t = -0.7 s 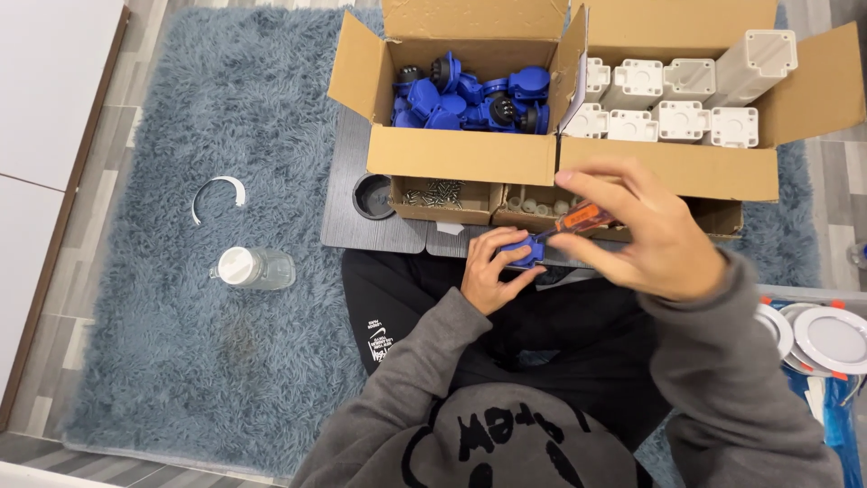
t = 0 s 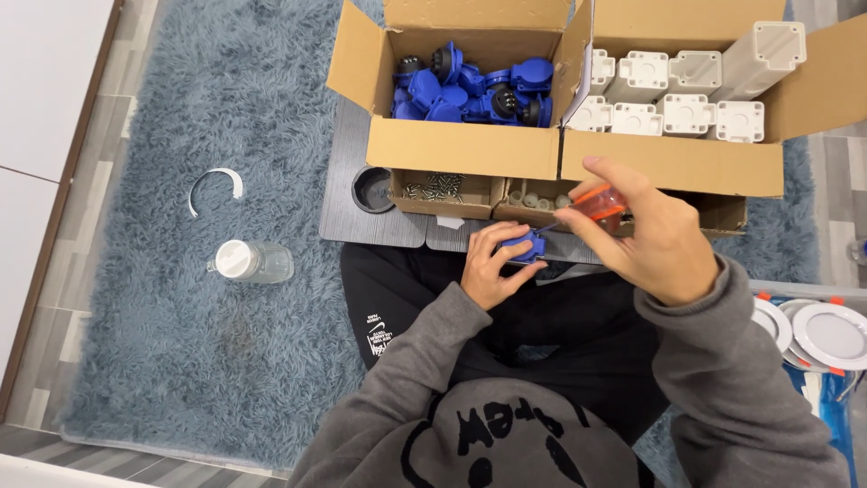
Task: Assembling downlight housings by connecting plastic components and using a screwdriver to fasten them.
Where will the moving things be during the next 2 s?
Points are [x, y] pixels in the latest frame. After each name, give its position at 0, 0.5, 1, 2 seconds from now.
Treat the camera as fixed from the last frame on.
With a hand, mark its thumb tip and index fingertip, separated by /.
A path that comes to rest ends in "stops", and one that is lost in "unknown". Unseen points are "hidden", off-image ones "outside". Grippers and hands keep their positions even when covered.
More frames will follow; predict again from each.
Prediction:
orange-handled screwdriver: [591, 207] [626, 208] [554, 208] [591, 225]
left hand: [543, 264]/[530, 244] [544, 264]/[533, 244] [546, 261]/[537, 236] [510, 238]/[495, 219]
right hand: [568, 213]/[599, 157] [622, 215]/[690, 188] [538, 213]/[568, 206] [600, 235]/[643, 230]

